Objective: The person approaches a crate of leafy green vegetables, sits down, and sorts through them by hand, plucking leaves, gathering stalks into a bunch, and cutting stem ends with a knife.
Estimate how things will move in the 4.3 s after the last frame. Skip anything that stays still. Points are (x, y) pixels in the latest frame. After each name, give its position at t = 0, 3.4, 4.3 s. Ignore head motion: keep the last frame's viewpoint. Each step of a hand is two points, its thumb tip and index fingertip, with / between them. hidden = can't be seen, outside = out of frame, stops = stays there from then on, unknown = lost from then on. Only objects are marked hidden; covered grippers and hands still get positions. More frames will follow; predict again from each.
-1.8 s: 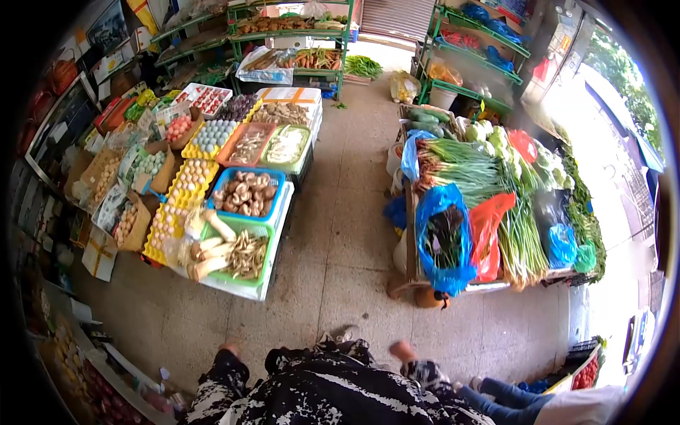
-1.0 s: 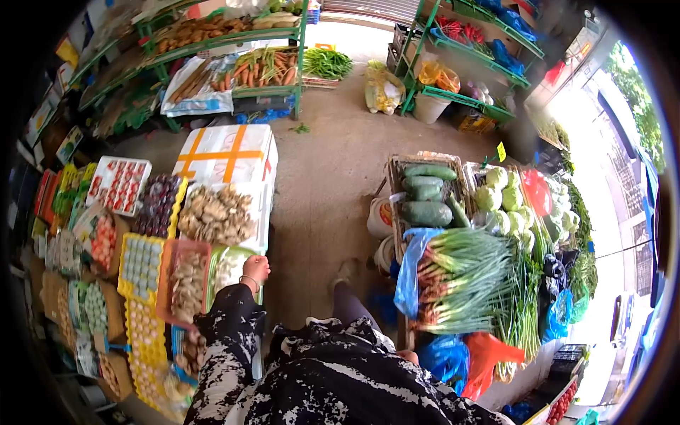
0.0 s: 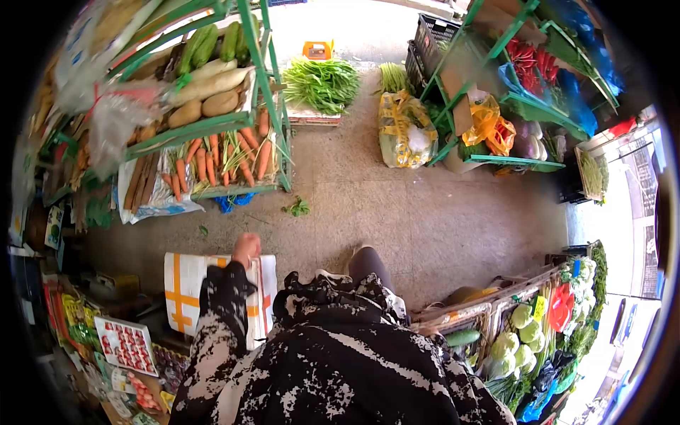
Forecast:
left hand: (256, 241)/(259, 244) (355, 45)/(355, 46) (332, 33)/(342, 38)
right hand: (408, 311)/(409, 312) outside/(293, 3) (293, 43)/(292, 47)

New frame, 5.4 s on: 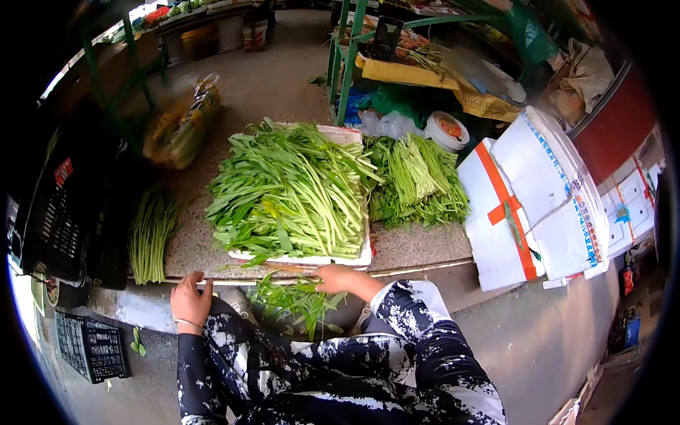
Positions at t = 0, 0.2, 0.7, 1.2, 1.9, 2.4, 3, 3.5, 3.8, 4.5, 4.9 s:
bunch of water spinach stalks: hidden hidden hidden (288, 233) (299, 217) (292, 221) (289, 215) (293, 215) (288, 222) (274, 228) (284, 229)
small knife: (294, 271) (287, 289) (293, 275) stops
left hand: (209, 283)/(201, 278) (216, 295)/(211, 287) (272, 295)/(274, 290) (290, 250)/(290, 250) (311, 221)/(308, 233) (305, 232)/(307, 233) (304, 231)/(304, 236) (305, 237)/(304, 236) (298, 242)/(298, 243) (289, 240)/(288, 249) (302, 246)/(302, 247)
right hand: (319, 292)/(317, 278) (324, 295)/(321, 279) (324, 253)/(325, 256) (297, 282)/(299, 281) (330, 236)/(336, 228) (308, 261)/(309, 254) (322, 234)/(327, 230) (305, 226)/(308, 226) (303, 242)/(306, 245) (318, 256)/(328, 252) (306, 265)/(313, 262)

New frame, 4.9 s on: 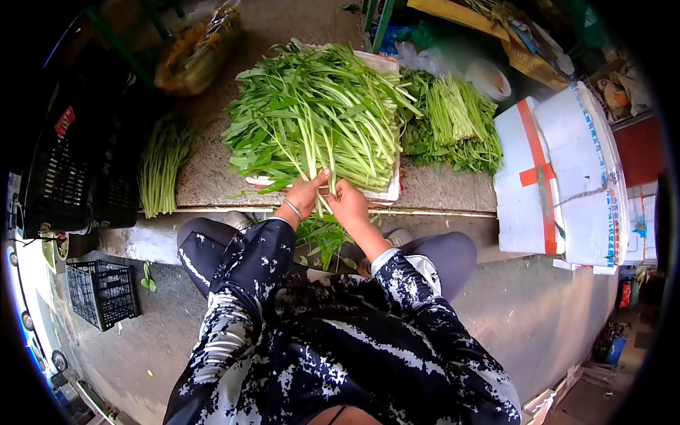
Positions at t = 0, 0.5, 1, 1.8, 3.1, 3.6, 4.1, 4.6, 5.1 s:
bunch of water spinach stalks: (309, 154) (305, 152) (305, 152) (304, 151) (300, 157) (298, 159) (283, 156) (288, 158) (279, 158)
left hand: (328, 174)/(328, 175) (321, 174)/(325, 170) (317, 176)/(323, 174) (321, 185)/(326, 178) (323, 183)/(320, 175) (323, 185)/(318, 179) (311, 182)/(315, 175) (317, 179)/(318, 177) (308, 179)/(307, 174)
right hand: (330, 196)/(338, 192) (349, 175)/(355, 167) (327, 186)/(327, 182) (322, 178)/(331, 177) (330, 212)/(328, 190) (329, 226)/(325, 207) (343, 155)/(347, 146) (349, 170)/(350, 170) (335, 235)/(344, 237)

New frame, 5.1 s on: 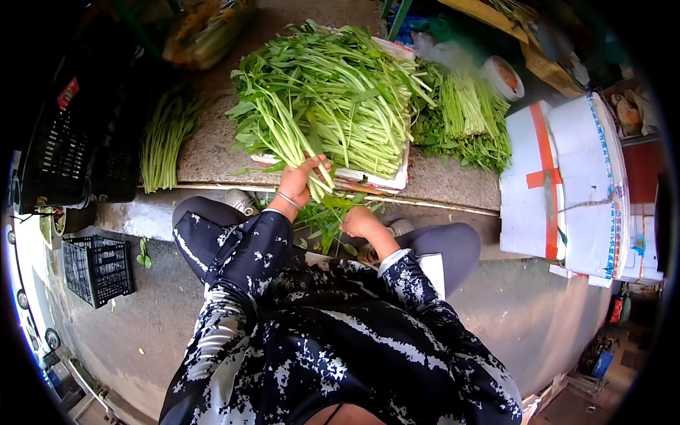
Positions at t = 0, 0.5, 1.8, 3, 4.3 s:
bunch of water spinach stalks: (288, 136) (287, 135) (298, 141) (291, 132) (299, 125)
left hand: (317, 159)/(316, 155) (315, 163)/(314, 162) (318, 178)/(322, 162) (311, 173)/(322, 166) (334, 156)/(335, 155)
right hand: (339, 219)/(348, 222) (335, 160)/(333, 159) (325, 188)/(324, 188) (324, 196)/(331, 181) (352, 161)/(357, 161)

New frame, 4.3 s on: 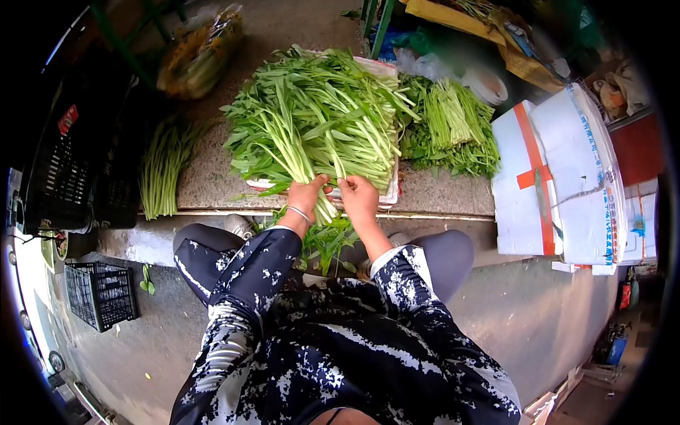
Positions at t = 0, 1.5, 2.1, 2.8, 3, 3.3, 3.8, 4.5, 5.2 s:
bunch of water spinach stalks: (290, 149) (266, 158) (291, 146) (294, 146) (285, 138) (284, 145) (283, 146) (294, 140) (296, 149)
left hand: (325, 176)/(325, 176) (299, 185)/(298, 188) (323, 182)/(324, 181) (324, 183)/(321, 179) (319, 177)/(318, 175) (314, 180)/(316, 179) (315, 176)/(316, 177) (323, 176)/(322, 172) (324, 191)/(324, 180)
right hand: (343, 180)/(347, 180) (380, 156)/(392, 157) (329, 197)/(338, 191) (339, 224)/(346, 224) (343, 236)/(351, 236) (375, 158)/(386, 154) (366, 161)/(373, 157) (341, 223)/(346, 228) (321, 174)/(321, 174)

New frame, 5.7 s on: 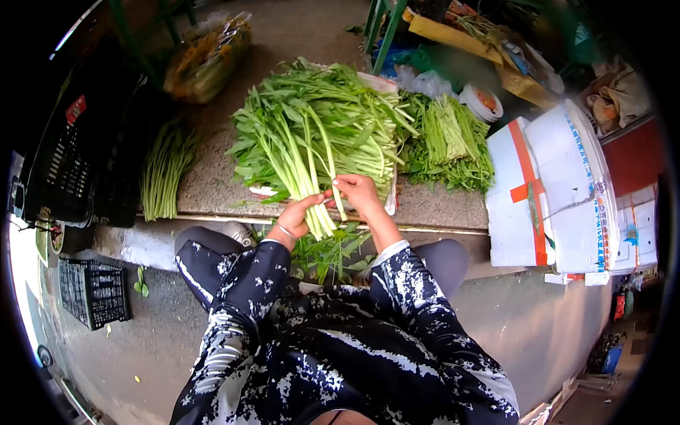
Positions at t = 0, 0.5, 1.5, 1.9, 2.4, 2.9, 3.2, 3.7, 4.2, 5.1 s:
bunch of water spinach stalks: (292, 165) (300, 169) (299, 163) (279, 147) (274, 144) (299, 165) (291, 155) (275, 124) (300, 164) (295, 162)
left hand: (321, 197)/(327, 191) (326, 204)/(326, 195) (323, 206)/(324, 194) (311, 196)/(313, 188) (300, 180)/(303, 168) (325, 199)/(328, 196) (315, 199)/(316, 193) (307, 179)/(307, 170) (326, 205)/(329, 202) (322, 206)/(328, 196)
right hand: (334, 180)/(334, 177) (325, 193)/(328, 190) (331, 197)/(334, 201) (313, 178)/(314, 175) (371, 161)/(376, 161) (329, 209)/(330, 206) (365, 160)/(370, 153) (358, 153)/(364, 152) (332, 189)/(332, 189) (324, 186)/(324, 185)

